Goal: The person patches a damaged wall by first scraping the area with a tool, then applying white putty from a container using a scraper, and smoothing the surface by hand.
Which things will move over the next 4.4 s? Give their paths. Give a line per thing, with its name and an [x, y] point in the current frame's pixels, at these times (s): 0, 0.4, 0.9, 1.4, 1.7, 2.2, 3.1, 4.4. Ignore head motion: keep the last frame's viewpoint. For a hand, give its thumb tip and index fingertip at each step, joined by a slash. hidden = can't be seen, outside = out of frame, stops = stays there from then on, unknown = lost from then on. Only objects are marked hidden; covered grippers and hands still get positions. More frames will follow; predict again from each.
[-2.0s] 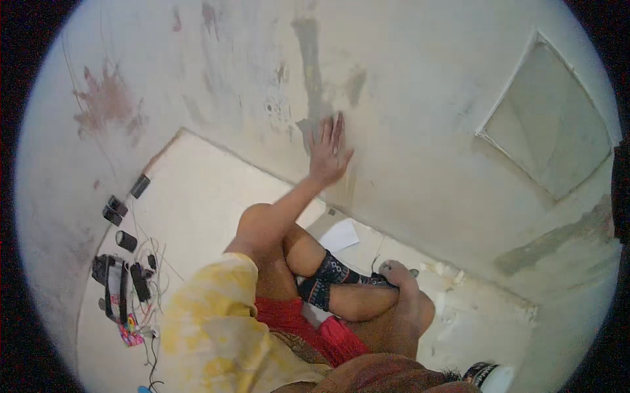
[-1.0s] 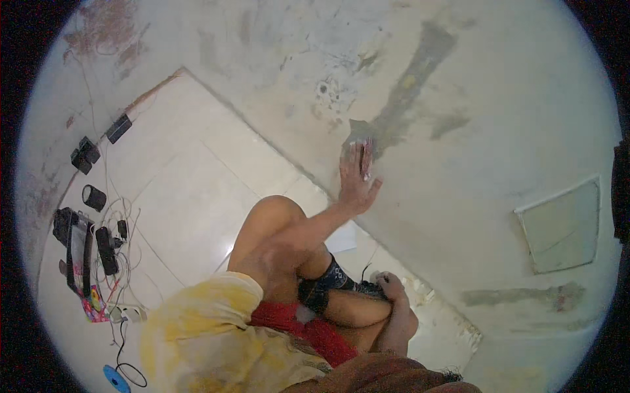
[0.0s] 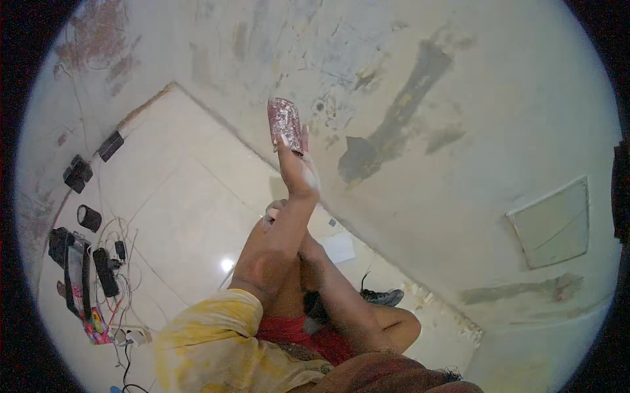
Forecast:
reddish-brown sandpaper with white dust: [285, 125] [295, 127] [293, 128] [298, 119] [301, 126] [302, 129] [300, 136] [334, 158]
left hand: [273, 135]/[277, 118] [292, 142]/[301, 129] [296, 138]/[295, 124] [298, 128]/[297, 113] [283, 123]/[300, 112] [288, 128]/[299, 117] [311, 143]/[312, 134] [351, 171]/[327, 141]
right hand: [269, 217]/[267, 214] [256, 218]/[262, 216] [251, 216]/[257, 219] [249, 210]/[255, 215] [258, 211]/[264, 208] [278, 208]/[277, 212] [285, 261]/[294, 237] [357, 275]/[349, 267]

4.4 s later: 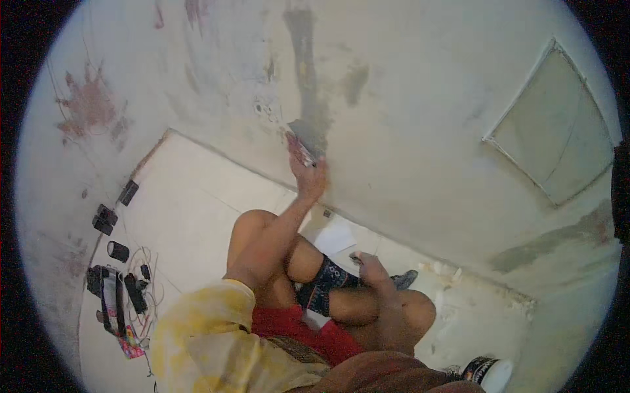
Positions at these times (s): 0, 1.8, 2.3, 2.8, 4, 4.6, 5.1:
reddish-brown sandpaper with white dust: [302, 149] [318, 165] [318, 175] [287, 163] [295, 138] [287, 132] [278, 132]
left hand: [323, 158]/[292, 136] [342, 168]/[310, 156] [337, 176]/[304, 165] [298, 154]/[277, 156] [314, 138]/[286, 128] [305, 132]/[279, 123] [297, 133]/[269, 125]
right hand: [364, 262]/[355, 255] [368, 271]/[364, 266] [363, 265]/[360, 260] [359, 264]/[359, 259] [369, 278]/[367, 272] [360, 277]/[364, 274] [356, 275]/[358, 272]

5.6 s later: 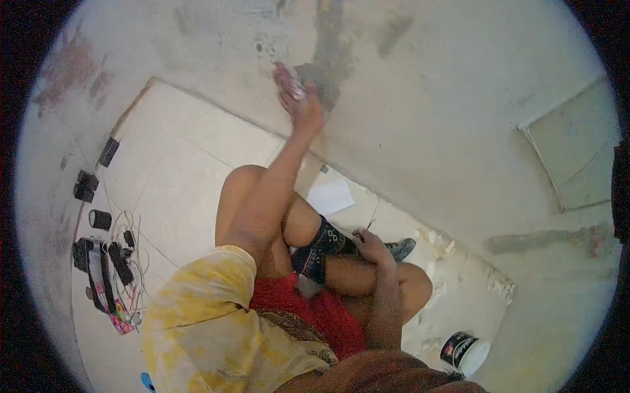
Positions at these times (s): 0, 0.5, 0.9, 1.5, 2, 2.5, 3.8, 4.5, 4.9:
reddish-brown sandpaper with white dust: [290, 81] [296, 93] [317, 116] [310, 108] [303, 100] [280, 88] [311, 126] [314, 122] [323, 130]
left hand: [312, 85]/[282, 75] [317, 92]/[287, 80] [336, 118]/[308, 99] unknown
right hand: [354, 238]/[357, 232] [358, 235]/[355, 229] [355, 231]/[355, 227] [369, 235]/[366, 228] [361, 233]/[362, 228] [360, 234]/[361, 228] [356, 233]/[355, 229] [358, 237]/[358, 232] [353, 236]/[355, 232]

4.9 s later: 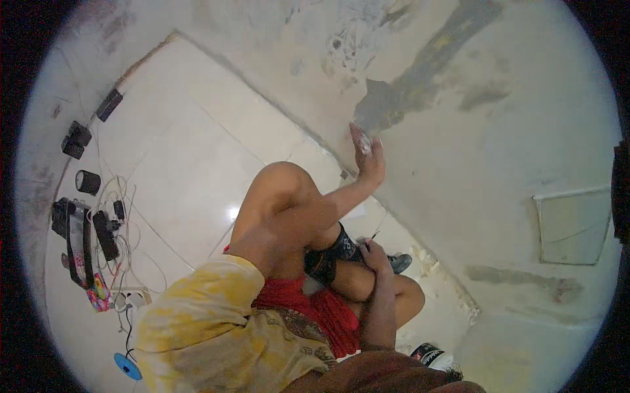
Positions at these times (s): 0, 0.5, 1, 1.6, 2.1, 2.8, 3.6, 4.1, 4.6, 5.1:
reddish-brown sandpaper with white dust: [362, 140] [338, 130] [320, 116] [334, 68] [357, 75] [376, 69] [377, 104] [373, 125] [358, 146] [362, 154]
left hand: [372, 134]/[346, 124] [350, 125]/[327, 122] [332, 107]/[311, 108] [351, 66]/[318, 54] [382, 81]/[350, 53] [401, 78]/[371, 44] [392, 113]/[376, 81] [389, 139]/[378, 109] [370, 160]/[365, 130] [373, 170]/[370, 138]
right hand: [360, 244]/[361, 240] [357, 240]/[357, 236] [353, 239]/[355, 233] [354, 239]/[354, 235] [356, 243]/[357, 239] [362, 245]/[360, 244] [322, 255]/[350, 238] [307, 284]/[311, 272] outside outside

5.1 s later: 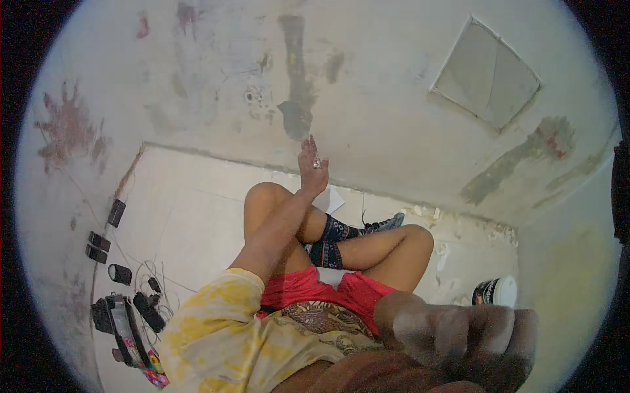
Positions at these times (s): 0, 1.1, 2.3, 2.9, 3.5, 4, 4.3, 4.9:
reddish-brown sandpaper with white dust: [313, 153] [335, 144] [374, 156] [372, 158] [363, 168] [370, 165] [367, 169] [365, 175]
left hand: [327, 160]/[311, 139] [335, 144]/[338, 133] [367, 146]/[369, 156] [366, 150]/[365, 156] [357, 160]/[359, 167] [365, 156]/[367, 163] [362, 160]/[363, 168] [360, 165]/[358, 172]
right hand: [504, 293]/[485, 327] [378, 155]/[376, 155] [380, 154]/[376, 158] [376, 153]/[375, 160] [367, 161]/[366, 164] [374, 161]/[374, 166] [371, 163]/[372, 170] [366, 170]/[369, 172]

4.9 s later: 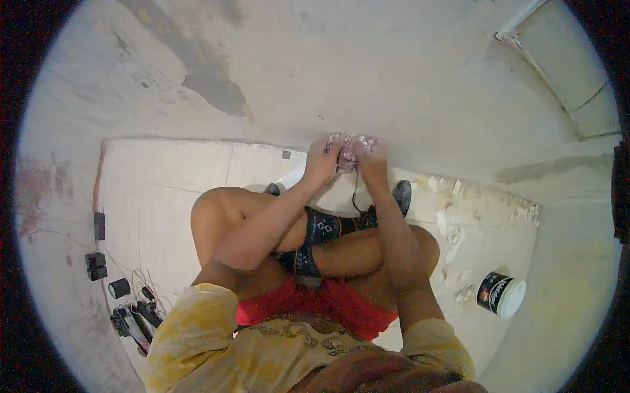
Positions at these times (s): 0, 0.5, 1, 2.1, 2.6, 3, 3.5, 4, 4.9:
reddish-brown sandpaper with white dust: [349, 149] [356, 145] [363, 143] [353, 146] [358, 140] [355, 146] [360, 145] [350, 152] [347, 151]
left hand: [340, 136]/[340, 145] [345, 135]/[347, 145] [355, 131]/[359, 140] [349, 135]/[353, 145] [348, 130]/[350, 136] [347, 137]/[349, 144] [353, 135]/[354, 145] [342, 139]/[342, 149] [337, 140]/[340, 146]
right hand: [352, 142]/[357, 141] [359, 140]/[362, 141] [368, 138]/[371, 141] [359, 146]/[365, 140] [364, 140]/[368, 133] [362, 138]/[363, 138] [369, 136]/[368, 138] [352, 144]/[355, 144] [350, 143]/[361, 138]

